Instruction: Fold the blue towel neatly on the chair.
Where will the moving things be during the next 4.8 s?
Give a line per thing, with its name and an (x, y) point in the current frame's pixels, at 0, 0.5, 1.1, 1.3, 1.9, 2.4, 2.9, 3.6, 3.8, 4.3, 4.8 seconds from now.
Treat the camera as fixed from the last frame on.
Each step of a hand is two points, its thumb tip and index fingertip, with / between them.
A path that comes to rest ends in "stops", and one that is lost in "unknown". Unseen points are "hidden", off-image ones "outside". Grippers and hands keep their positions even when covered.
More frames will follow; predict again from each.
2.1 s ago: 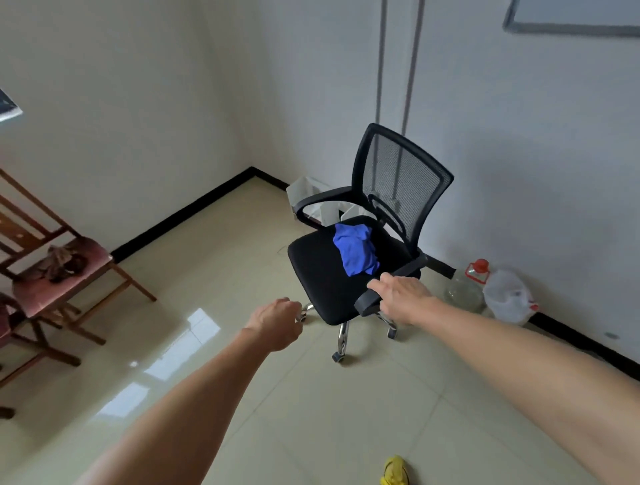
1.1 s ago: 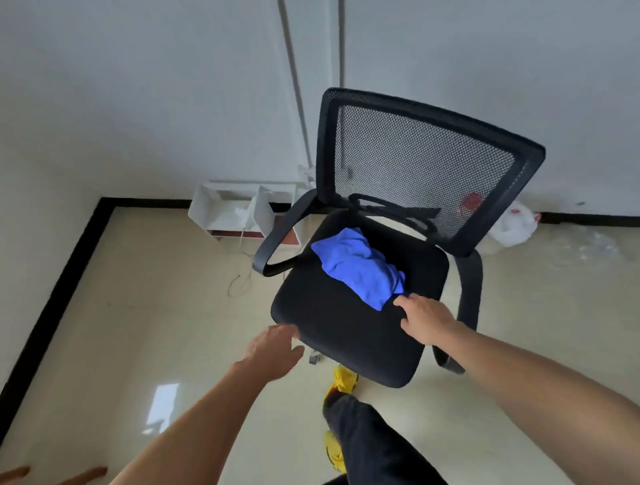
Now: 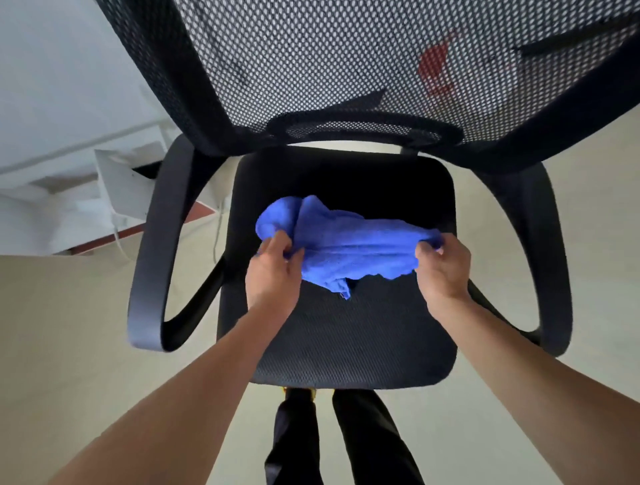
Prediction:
blue towel: (345, 244) (337, 286) (331, 316) (332, 322) (335, 319) (338, 293) (336, 315) (329, 300) (330, 293) (339, 271) (338, 272)
left hand: (297, 251)/(288, 257) (280, 282)/(268, 265) (279, 336)/(272, 317) (323, 273)/(302, 263) (278, 317)/(267, 313) (271, 250)/(268, 249) (288, 254)/(283, 262) (256, 198)/(261, 200) (253, 193)/(257, 193) (266, 170)/(257, 178) (259, 286)/(255, 302)
right hand: (422, 247)/(424, 255) (412, 335)/(398, 332) (415, 335)/(422, 332) (370, 287)/(386, 265) (423, 318)/(428, 320) (413, 248)/(413, 237) (397, 269)/(406, 265) (391, 243)/(409, 260) (411, 226)/(415, 234) (427, 192)/(435, 202) (433, 276)/(444, 295)

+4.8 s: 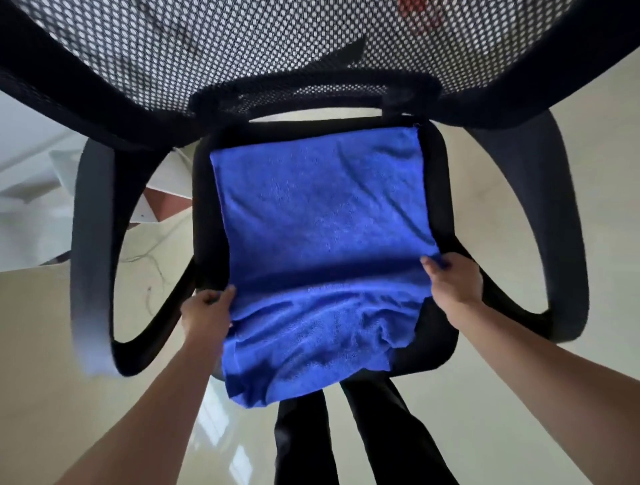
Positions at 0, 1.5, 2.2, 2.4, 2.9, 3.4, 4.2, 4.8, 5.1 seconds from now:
blue towel: (322, 260) (320, 301) (324, 310) (324, 291) (325, 265) (327, 274) (332, 315) (330, 322) (329, 295)
left hand: (234, 286)/(231, 304) (245, 422)/(238, 417) (248, 417)/(248, 410) (238, 350)/(240, 343) (269, 370)/(261, 373) (241, 374)/(235, 380) (233, 410)/(235, 435) (204, 292)/(197, 266) (193, 268)/(199, 231)
right hand: (426, 254)/(438, 276) (440, 395)/(436, 394) (447, 381)/(451, 390) (427, 301)/(430, 308) (418, 344)/(423, 348) (429, 352)/(435, 346) (444, 397)/(456, 400) (457, 263)/(456, 251) (450, 192)/(475, 224)

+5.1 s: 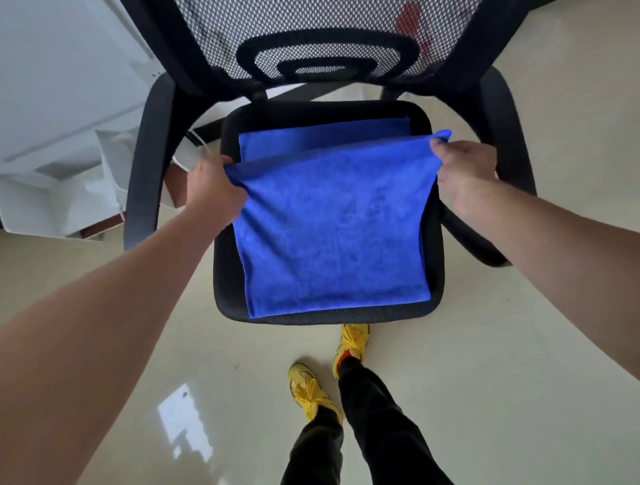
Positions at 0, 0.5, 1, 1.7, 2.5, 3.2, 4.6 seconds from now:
blue towel: (333, 220) (332, 212) (328, 206) (329, 199) (329, 204) (334, 240) (337, 241)
left hand: (225, 188)/(231, 164) (240, 136)/(242, 139) (232, 133)/(237, 138) (258, 219)/(246, 224) (243, 291)/(245, 295) (245, 298)/(239, 293) (263, 286)/(252, 280)
right hand: (431, 136)/(450, 156) (413, 119)/(417, 134) (408, 107)/(411, 120) (420, 208)/(430, 207) (429, 245)/(438, 249) (433, 279)/(436, 265) (426, 282)/(436, 285)

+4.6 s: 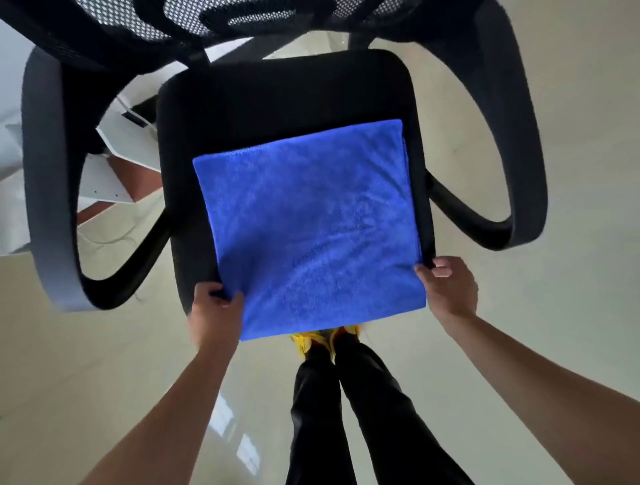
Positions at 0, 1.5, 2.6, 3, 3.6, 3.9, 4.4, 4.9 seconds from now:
blue towel: (315, 230) (317, 230) (308, 185) (300, 204) (296, 189) (239, 204) (248, 203) (258, 201)
left hand: (238, 292)/(224, 288) (225, 315)/(221, 315) (237, 197)/(228, 182) (234, 277)/(233, 279) (217, 247)/(202, 219) (188, 296)/(181, 278) (195, 261)/(195, 246) (233, 253)/(243, 224)
right hand: (417, 263)/(428, 264) (442, 261)/(446, 259) (386, 153)/(379, 154) (389, 187)/(402, 178) (348, 166)/(357, 141) (235, 196)/(234, 163) (286, 154)/(268, 151) (289, 181)/(286, 175)

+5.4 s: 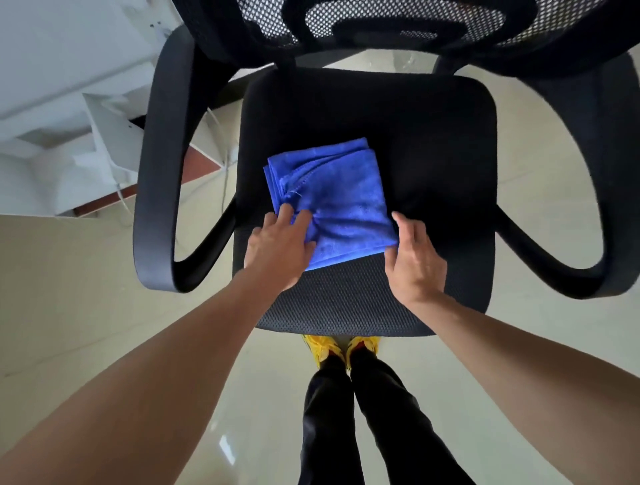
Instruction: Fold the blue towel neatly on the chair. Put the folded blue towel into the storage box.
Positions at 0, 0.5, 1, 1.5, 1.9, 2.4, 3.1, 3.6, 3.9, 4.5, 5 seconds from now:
blue towel: (332, 204) (329, 203) (354, 225) (356, 232) (357, 223) (355, 249) outside hidden hidden hidden hidden
left hand: (313, 241)/(305, 214) (325, 237)/(329, 169) (333, 147)/(324, 172) (325, 216)/(343, 198) (344, 221)/(339, 193) (325, 241)/(348, 193) outside/(617, 471) outside unknown
right hand: (389, 250)/(395, 217) (353, 242)/(375, 231) (409, 266)/(388, 243) (376, 288)/(369, 264) (357, 280)/(370, 256) (359, 278)/(379, 238) outside outside unknown

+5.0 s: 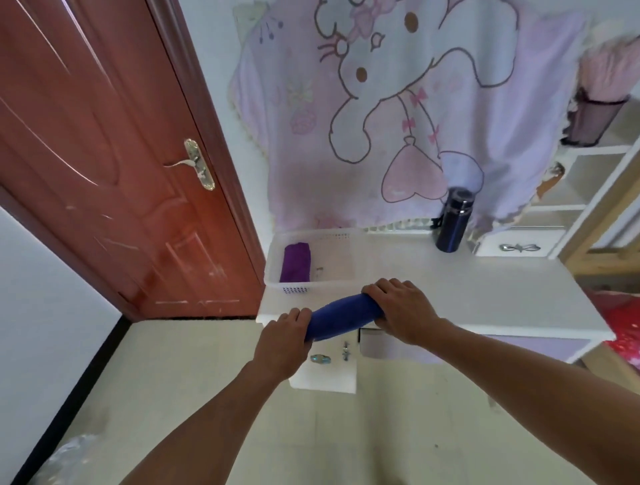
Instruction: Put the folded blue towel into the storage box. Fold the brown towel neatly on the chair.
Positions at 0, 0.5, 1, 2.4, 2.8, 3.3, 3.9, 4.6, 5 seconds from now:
blue towel: (343, 316) (316, 237) (318, 237) (316, 255) (314, 244) (314, 244) hidden hidden hidden
left hand: (313, 333)/(311, 315) (297, 264)/(301, 253) (316, 268)/(309, 264) (322, 278)/(323, 281) (306, 272)/(306, 278) (239, 341)/(237, 344) outside unknown
right hand: (376, 318)/(368, 296) (339, 243)/(334, 226) (327, 232)/(324, 229) (316, 254)/(304, 253) (325, 231)/(318, 234) (255, 278)/(244, 280) outside unknown

